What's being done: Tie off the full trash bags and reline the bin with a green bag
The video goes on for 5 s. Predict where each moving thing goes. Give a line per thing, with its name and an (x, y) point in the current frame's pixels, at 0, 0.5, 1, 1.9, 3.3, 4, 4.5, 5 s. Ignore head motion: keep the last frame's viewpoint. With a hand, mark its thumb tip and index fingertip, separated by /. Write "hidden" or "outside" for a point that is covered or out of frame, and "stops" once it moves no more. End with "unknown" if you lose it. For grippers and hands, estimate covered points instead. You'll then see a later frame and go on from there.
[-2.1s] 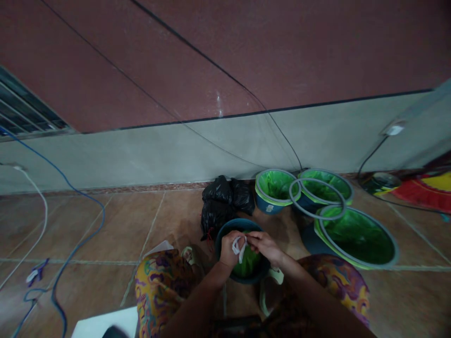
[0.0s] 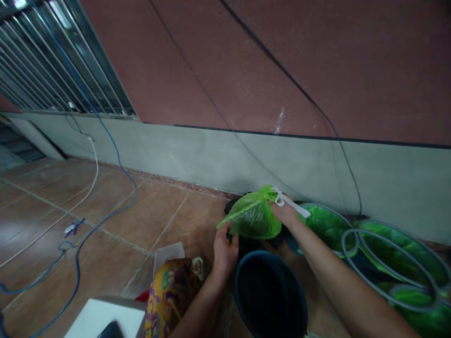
full green trash bag with white drawstring: (258, 241) (249, 218) (253, 222) stops
left hand: (234, 235)/(232, 223) (240, 247)/(237, 238) (243, 264)/(241, 253) outside unknown

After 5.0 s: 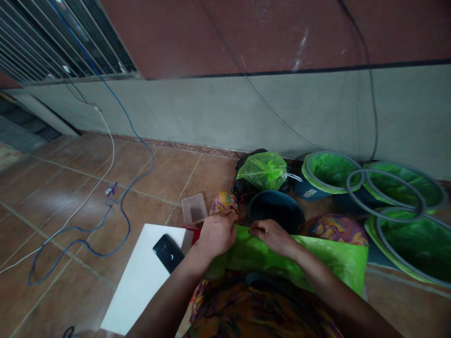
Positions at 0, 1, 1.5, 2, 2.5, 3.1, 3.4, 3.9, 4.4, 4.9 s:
left hand: (233, 227)/(237, 225) (240, 226)/(245, 228) (239, 226)/(244, 228) (237, 226)/(242, 228) (240, 224)/(242, 229) (239, 225)/(243, 228) (242, 227)/(247, 226) (246, 227)/(244, 230) (241, 224)/(243, 227) (239, 222)/(240, 227)
right hand: (250, 231)/(248, 236) (252, 226)/(254, 233) (252, 226)/(254, 234) (255, 227)/(256, 232) (255, 244)/(253, 240) (255, 240)/(248, 232) (250, 230)/(250, 228) (247, 226)/(248, 229) (247, 224)/(247, 228) (252, 217)/(252, 222)

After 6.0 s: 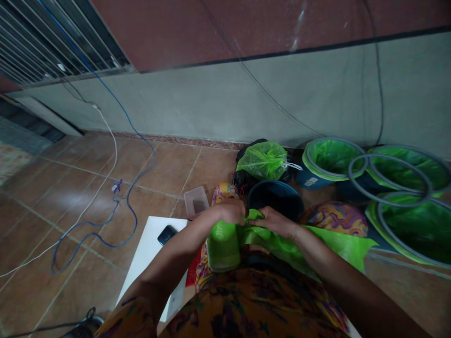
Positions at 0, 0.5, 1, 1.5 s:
empty green bin liner: (309, 250) (307, 253) (311, 257) (315, 261)
left hand: (243, 225)/(241, 224) (245, 233)/(246, 226) (249, 239)/(249, 232) (245, 236)/(244, 237)
right hand: (247, 224)/(251, 228) (255, 230)/(250, 227) (259, 241)/(263, 240) (266, 239)/(272, 241)

